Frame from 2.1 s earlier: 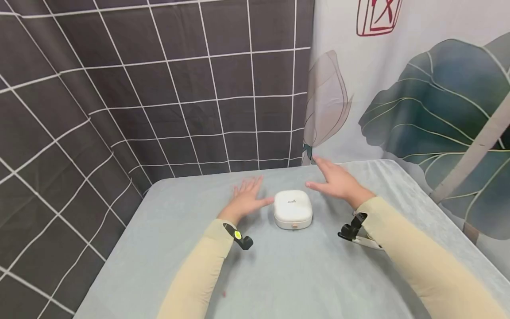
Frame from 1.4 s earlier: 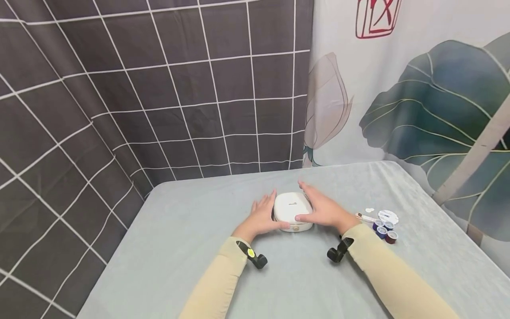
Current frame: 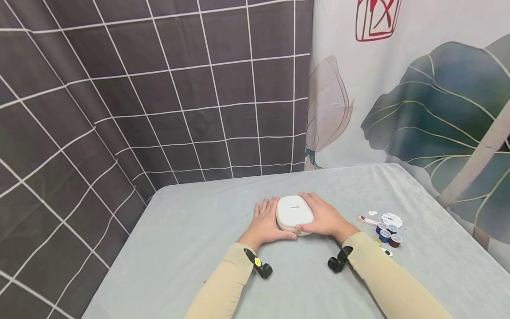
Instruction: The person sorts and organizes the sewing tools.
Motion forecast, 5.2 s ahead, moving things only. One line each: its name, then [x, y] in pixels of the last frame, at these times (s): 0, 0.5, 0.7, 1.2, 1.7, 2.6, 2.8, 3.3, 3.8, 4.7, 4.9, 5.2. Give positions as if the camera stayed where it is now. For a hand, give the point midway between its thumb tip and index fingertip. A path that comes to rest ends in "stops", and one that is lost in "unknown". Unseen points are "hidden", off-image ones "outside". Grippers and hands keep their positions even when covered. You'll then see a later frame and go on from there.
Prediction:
right hand: [301, 210] [302, 209] [301, 208] [301, 198] [301, 178] [306, 164] [307, 169] [314, 172] [307, 209] [308, 216] stops

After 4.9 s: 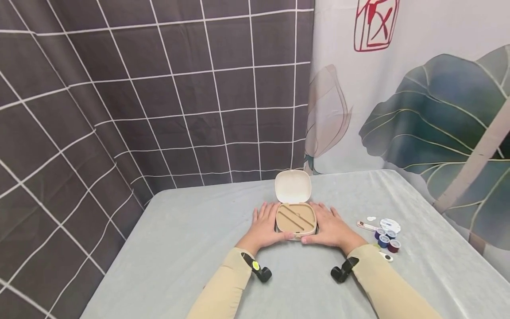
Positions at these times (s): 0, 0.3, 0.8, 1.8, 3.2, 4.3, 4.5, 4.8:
tan insert tray: [296, 218] [296, 218] [296, 218] [300, 222] [273, 210] [244, 212] stops
left hand: [290, 218] [291, 211] [303, 209] [308, 224] [280, 212] [248, 213] stops

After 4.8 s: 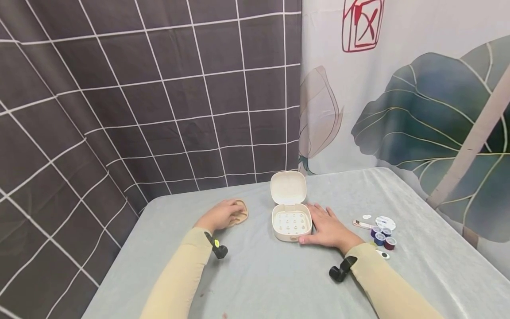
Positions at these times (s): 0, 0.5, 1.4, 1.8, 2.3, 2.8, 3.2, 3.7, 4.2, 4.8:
tan insert tray: [237, 214] [245, 212] [252, 207] stops
left hand: [243, 215] [251, 215] [274, 210] [288, 222] [288, 228] stops

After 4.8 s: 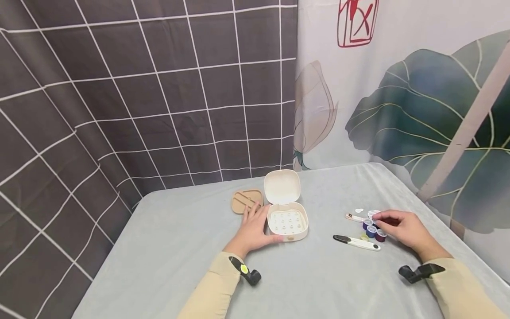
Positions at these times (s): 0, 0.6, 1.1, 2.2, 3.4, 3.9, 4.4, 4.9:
blue thread spool: [376, 225] [378, 214] [352, 202] [281, 206] [276, 214] stops
right hand: [379, 222] [383, 210] [356, 199] [282, 202] [276, 212] [276, 211] [276, 210] [294, 200]

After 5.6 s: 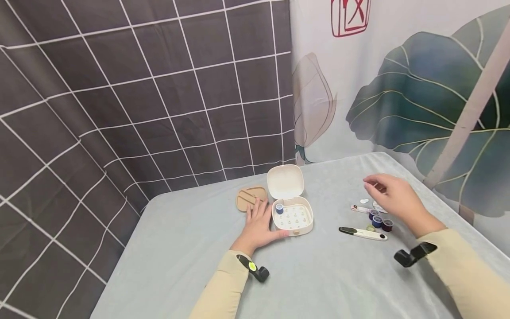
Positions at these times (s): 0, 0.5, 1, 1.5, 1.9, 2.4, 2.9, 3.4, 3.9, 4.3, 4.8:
dark red thread spool: [387, 226] [387, 226] [387, 225] [391, 222] [382, 202] [341, 192] [306, 195] [291, 200] [287, 208] stops
right hand: [370, 185] [390, 214] [392, 226] [396, 223] [387, 203] [345, 192] [309, 195] [295, 200] [290, 208] stops

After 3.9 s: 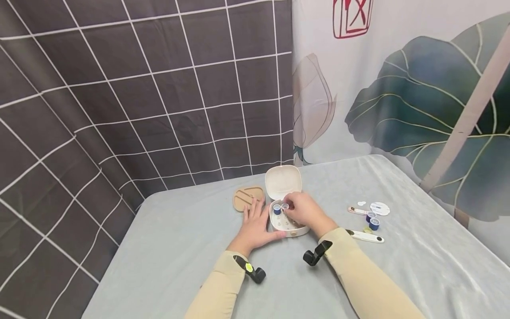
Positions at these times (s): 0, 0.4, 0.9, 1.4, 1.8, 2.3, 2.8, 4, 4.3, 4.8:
right hand: [288, 209] [287, 209] [286, 208] [287, 208] [289, 209] [301, 193] [349, 189] [381, 221] [381, 225] [382, 226]

